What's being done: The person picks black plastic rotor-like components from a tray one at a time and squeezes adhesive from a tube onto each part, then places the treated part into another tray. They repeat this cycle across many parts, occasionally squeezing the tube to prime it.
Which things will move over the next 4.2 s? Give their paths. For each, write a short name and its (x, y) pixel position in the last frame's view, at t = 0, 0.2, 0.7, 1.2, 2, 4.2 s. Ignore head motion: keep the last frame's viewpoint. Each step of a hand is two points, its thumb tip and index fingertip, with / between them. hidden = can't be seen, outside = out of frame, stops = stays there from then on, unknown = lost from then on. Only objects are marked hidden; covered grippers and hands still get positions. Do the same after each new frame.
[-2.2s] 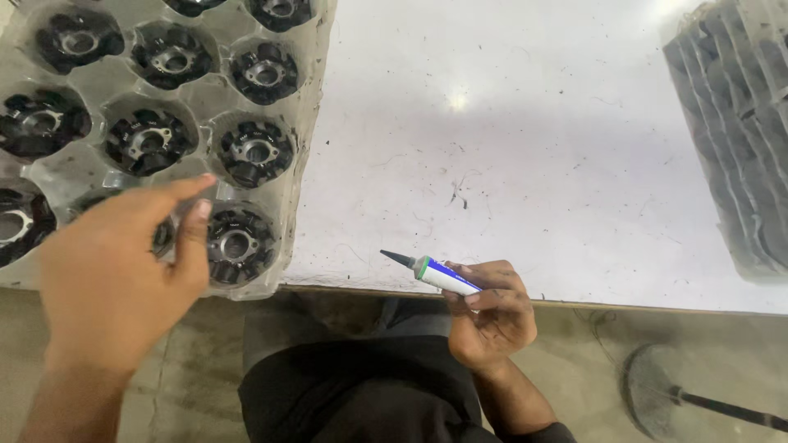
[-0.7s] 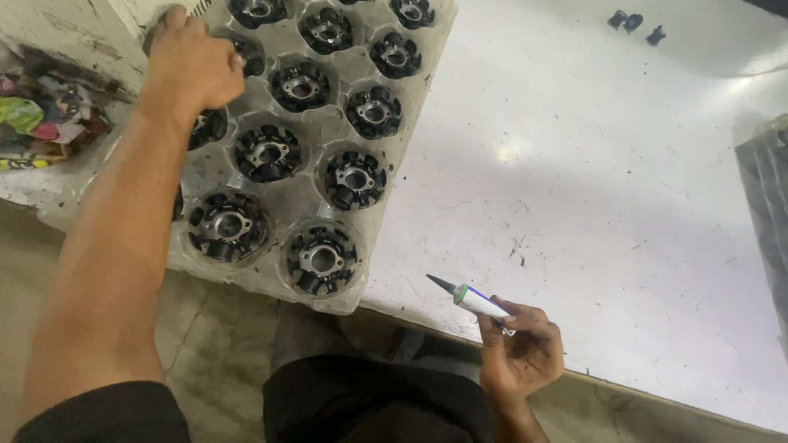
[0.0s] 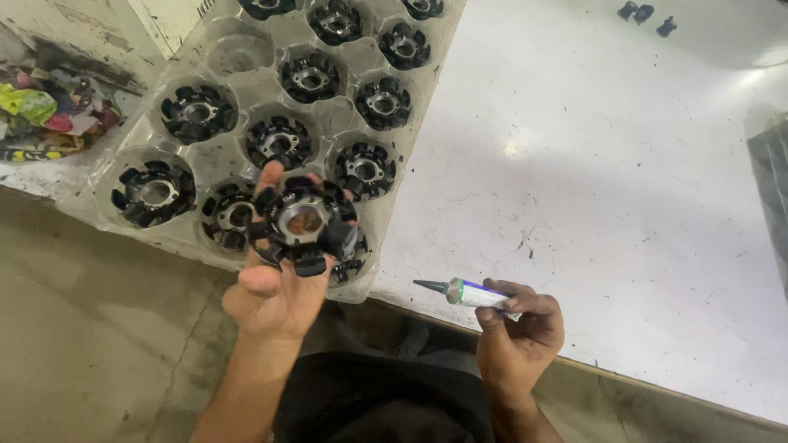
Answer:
blue and white adhesive tube: (475, 295) (477, 232) (312, 75) (289, 9) outside (178, 50)
black rotor with metal hub: (303, 223) (352, 167) outside outside outside outside
left hand: (252, 270)/(285, 167) (308, 160)/(343, 103) outside outside outside outside
right hand: (485, 309)/(514, 308) (485, 243)/(509, 248) (311, 95)/(321, 81) (290, 28)/(295, 13) outside (178, 55)/(188, 52)

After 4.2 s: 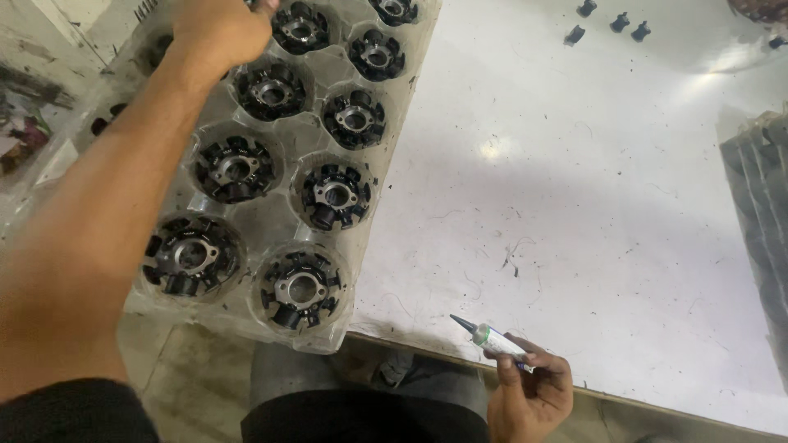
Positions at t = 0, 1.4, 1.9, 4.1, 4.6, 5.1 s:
blue and white adhesive tube: (497, 343) (421, 345) (450, 329) (448, 286) (470, 289) (457, 344)
black rotor with metal hub: hidden (323, 271) (368, 243) outside outside outside
black rotor with metal hub: (271, 92) (271, 92) (271, 92) (271, 92) (280, 72) (344, 279)
left hand: (282, 1)/outside (327, 283)/(359, 247) (332, 239)/(374, 211) outside (307, 83)/(276, 72) (308, 293)/(344, 221)
right hand: (506, 356)/(528, 360) (432, 364)/(444, 382) (455, 342)/(474, 361) (452, 299)/(466, 305) (477, 300)/(493, 303) (465, 354)/(495, 373)

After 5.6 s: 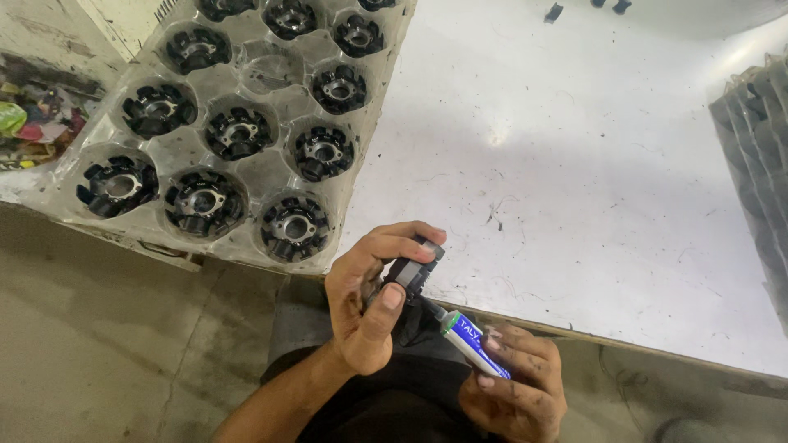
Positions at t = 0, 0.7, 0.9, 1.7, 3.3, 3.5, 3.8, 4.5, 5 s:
blue and white adhesive tube: (470, 341) (465, 331) (469, 327) (486, 309) (458, 269) (465, 268) (489, 270) (489, 326) (502, 343)
black rotor with metal hub: (408, 274) (384, 264) (380, 251) (407, 249) (290, 83) stops
black rotor with metal hub: (291, 17) (291, 17) hidden hidden hidden (340, 38) (372, 185) (412, 272) (420, 272)
left hand: (396, 286)/(421, 252) (370, 253)/(400, 231) (342, 241)/(380, 212) (363, 230)/(403, 216) unknown
right hand: (471, 365)/(493, 377) (471, 346)/(484, 363) (480, 335)/(489, 358) (490, 314)/(506, 336) (460, 279)/(476, 283) (468, 279)/(480, 282) (494, 284)/(510, 288) (487, 330)/(522, 353) (499, 357)/(531, 374)

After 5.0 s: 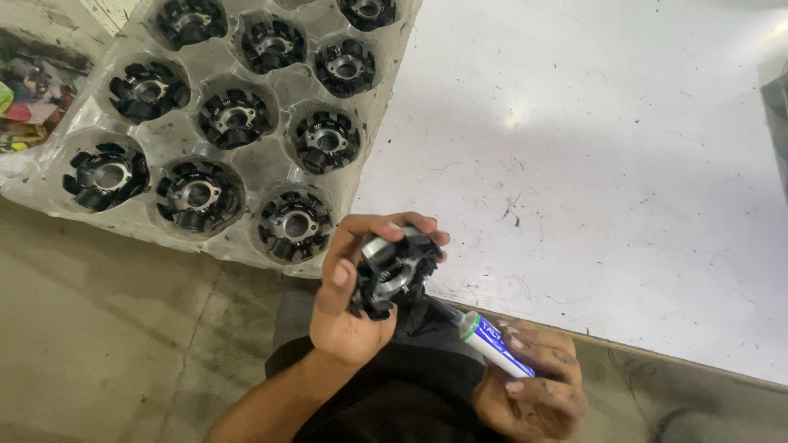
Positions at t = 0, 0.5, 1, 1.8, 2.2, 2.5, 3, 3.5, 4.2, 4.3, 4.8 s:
blue and white adhesive tube: (492, 343) (512, 350) (493, 356) (500, 363) (506, 363) (509, 352) (515, 348) (523, 341) (548, 273) (537, 260) (524, 35)
black rotor with metal hub: (395, 273) (408, 274) (411, 287) (439, 296) (434, 293) (425, 282) (434, 284) (435, 276) (395, 212) (380, 176) (362, 7)
left hand: (351, 268)/(396, 232) (401, 276)/(397, 219) (408, 300)/(409, 245) (424, 309)/(447, 267) (401, 281)/(431, 251) (372, 262)/(415, 236) (390, 257)/(436, 247) (381, 250)/(431, 236) (348, 181)/(390, 174) (339, 138)/(376, 138) outside
right hand: (488, 357)/(520, 380) (510, 353)/(542, 383) (491, 376)/(516, 393) (498, 382)/(522, 397) (509, 371)/(529, 394) (512, 365)/(533, 387) (502, 364)/(534, 383) (530, 353)/(556, 375) (553, 291)/(555, 277) (533, 276)/(533, 254) (480, 45)/(497, 32)

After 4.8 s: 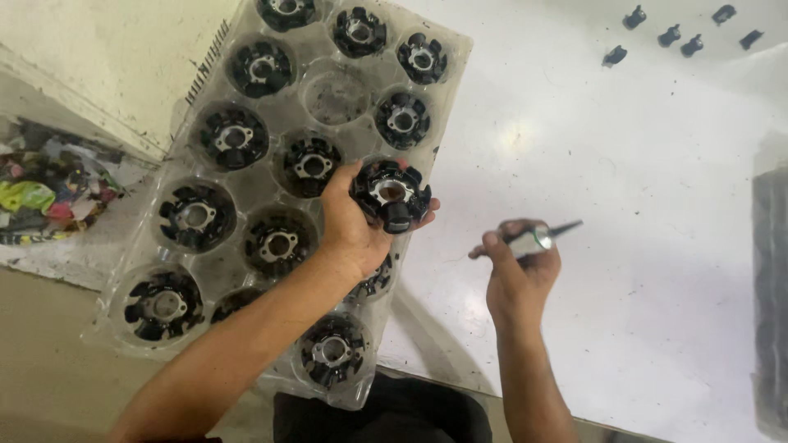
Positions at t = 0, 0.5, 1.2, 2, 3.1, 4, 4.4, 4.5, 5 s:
blue and white adhesive tube: (529, 242) (532, 128) (556, 107) (552, 84) (511, 212) (448, 316) (449, 310) (449, 305) (463, 302)
black rotor with metal hub: (392, 193) (462, 137) (481, 132) (482, 135) (347, 80) (319, 89) stops
black rotor with metal hub: (380, 188) (380, 188) (380, 188) (380, 188) (380, 188) (380, 188) (380, 188) (380, 188) (293, 271)
left hand: (357, 163)/(403, 167) (436, 99)/(477, 108) (462, 87)/(502, 101) (454, 82)/(499, 104) (337, 41)/(339, 28) (394, 124)/(375, 131) (402, 210)/(360, 182) (399, 213)/(364, 178) (175, 289)/(239, 188)
right hand: (492, 238)/(507, 233) (516, 141)/(485, 82) (543, 125)/(507, 72) (525, 127)/(489, 75) (500, 216)/(488, 196) (437, 336)/(440, 283) (441, 317)/(454, 293) (439, 314)/(457, 296) (464, 320)/(487, 298)

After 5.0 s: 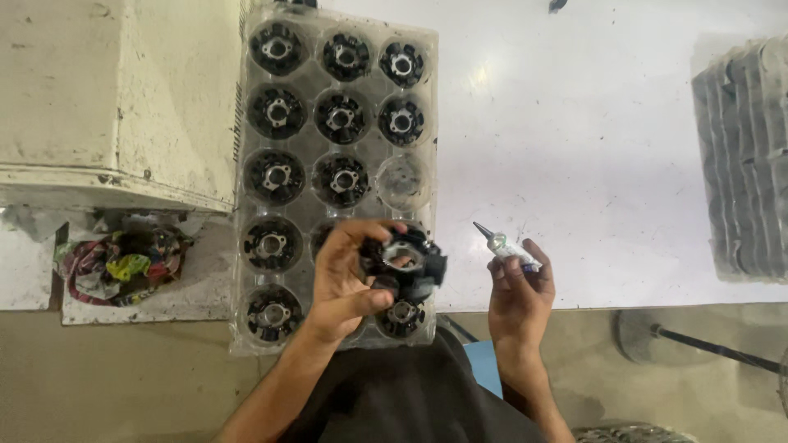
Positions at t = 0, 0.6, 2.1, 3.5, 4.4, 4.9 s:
blue and white adhesive tube: (508, 250) (450, 326) (452, 307) (568, 263) (582, 245) (555, 257)
black rotor with metal hub: (403, 261) (383, 269) (367, 255) (422, 178) (426, 183) (426, 183)
black rotor with metal hub: (401, 121) (401, 121) (401, 121) (401, 121) (455, 193) (443, 280)
left hand: (389, 287)/(389, 227) (350, 288)/(384, 252) (301, 249)/(342, 215) (416, 158)/(422, 152) (484, 209)/(464, 197) (487, 324)/(455, 256)
right hand: (513, 261)/(522, 243) (453, 328)/(474, 347) (456, 310)/(473, 332) (571, 271)/(600, 283) (595, 252)/(610, 248) (565, 267)/(583, 253)

